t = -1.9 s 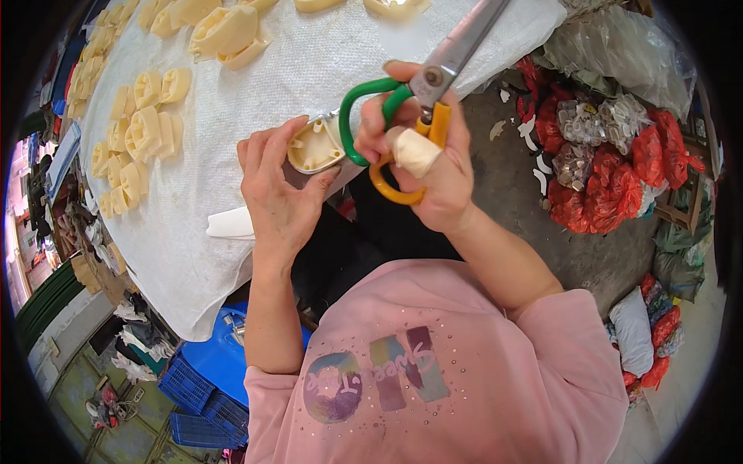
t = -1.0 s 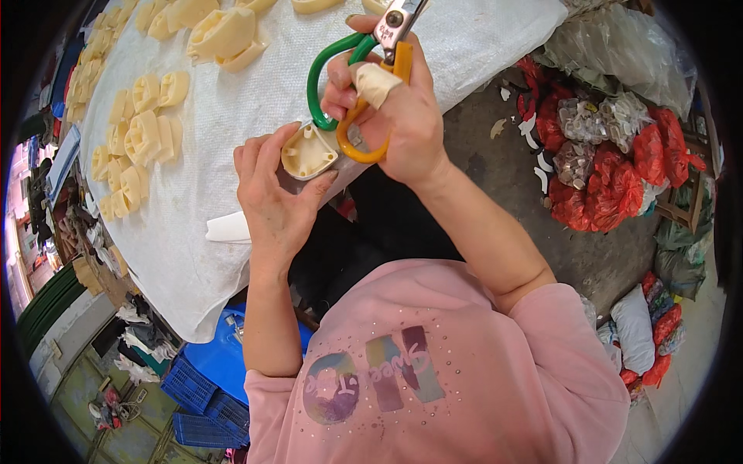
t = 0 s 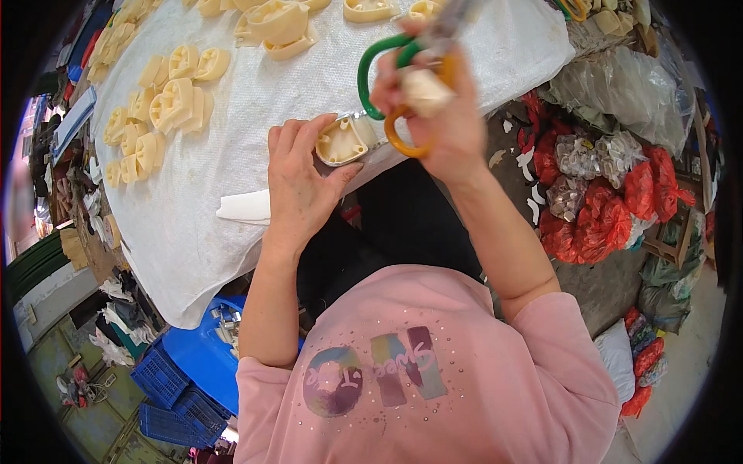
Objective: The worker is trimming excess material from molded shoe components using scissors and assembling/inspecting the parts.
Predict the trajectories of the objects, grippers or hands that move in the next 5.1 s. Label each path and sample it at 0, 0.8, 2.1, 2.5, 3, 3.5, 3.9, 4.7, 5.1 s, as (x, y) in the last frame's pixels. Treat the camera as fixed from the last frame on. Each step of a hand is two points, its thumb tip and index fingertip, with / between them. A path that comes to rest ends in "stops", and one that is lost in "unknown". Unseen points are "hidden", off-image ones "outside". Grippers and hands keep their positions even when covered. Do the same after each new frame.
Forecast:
scissors with green and yellow handles: (427, 56) (357, 77) (332, 86) stops
silver-wrapped shoe heel: (342, 142) (216, 214) hidden hidden hidden hidden hidden hidden hidden
silver strip with white backing: (246, 205) (246, 205) (245, 198) (249, 197) (243, 201) (240, 197) (251, 191) (422, 28) (368, 86)
left hand: (351, 169)/(333, 120) (235, 224)/(200, 198) (279, 238)/(265, 222) (291, 233)/(274, 209) (292, 231)/(274, 210) (290, 227)/(273, 206) (299, 223)/(281, 200) (291, 227)/(276, 199) (279, 236)/(257, 211)
right hand: (407, 79)/(399, 29) (371, 112)/(354, 60) (296, 179)/(277, 169) (293, 171)/(286, 169) (295, 185)/(288, 180) (292, 183)/(288, 177) (293, 176)/(285, 171) (455, 29)/(459, 22) (398, 103)/(406, 91)

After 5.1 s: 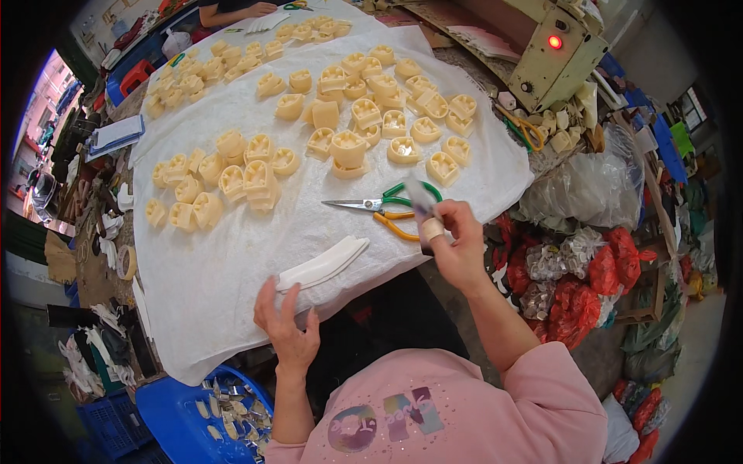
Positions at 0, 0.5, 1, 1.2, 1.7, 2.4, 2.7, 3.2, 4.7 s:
silver strip with white backing: (423, 209) (316, 293) (319, 301) (321, 301) (312, 306) (317, 317) (319, 313) (314, 306) (313, 302)
cream plastic shoe heel: (457, 151) (457, 151) (457, 151) (453, 149) (492, 134) (459, 149) stops
cream plastic shoe heel: (433, 103) (433, 103) (433, 103) (433, 103) (433, 103) (433, 103) (433, 103) (426, 99) (345, 317)
left hand: (312, 314)/(302, 288) (314, 296)/(336, 282) (301, 305)/(317, 279) (304, 306)/(321, 282) (295, 310)/(311, 285) (301, 321)/(315, 297) (303, 316)/(318, 293) (298, 313)/(309, 287) (303, 307)/(319, 280)
right hand: (426, 222)/(431, 214) (347, 317)/(339, 305) (470, 166)/(472, 140) (463, 166)/(462, 141) (490, 148)/(499, 138) (471, 164)/(474, 145) (477, 165)/(477, 144) (435, 110)/(440, 88) (359, 313)/(355, 296)

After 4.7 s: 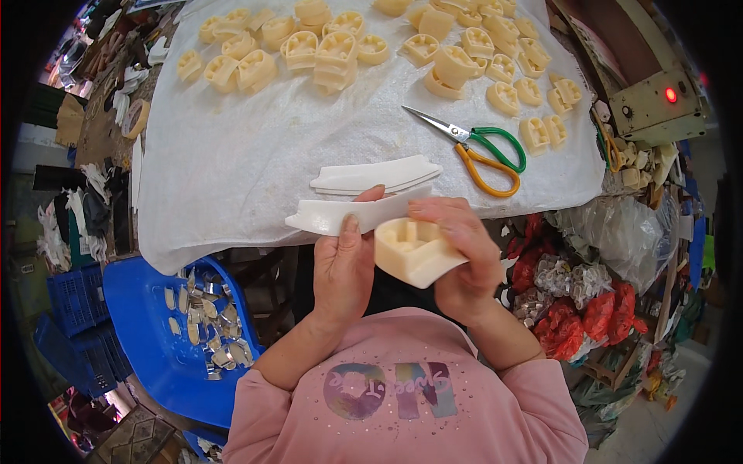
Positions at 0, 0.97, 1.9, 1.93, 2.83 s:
silver strip with white backing: (358, 215) (348, 230) (375, 237) (376, 237) (382, 252)
cream plastic shoe heel: (418, 249) (393, 242) (395, 235) (396, 235) (390, 250)
left hand: (346, 216)/(373, 191) (342, 231)/(374, 204) (349, 231)/(371, 221) (350, 231)/(372, 221) (358, 234)/(398, 226)
right hand: (419, 249)/(442, 228) (407, 241)/(409, 226) (407, 259)/(390, 245) (407, 258)/(390, 244) (403, 268)/(391, 251)

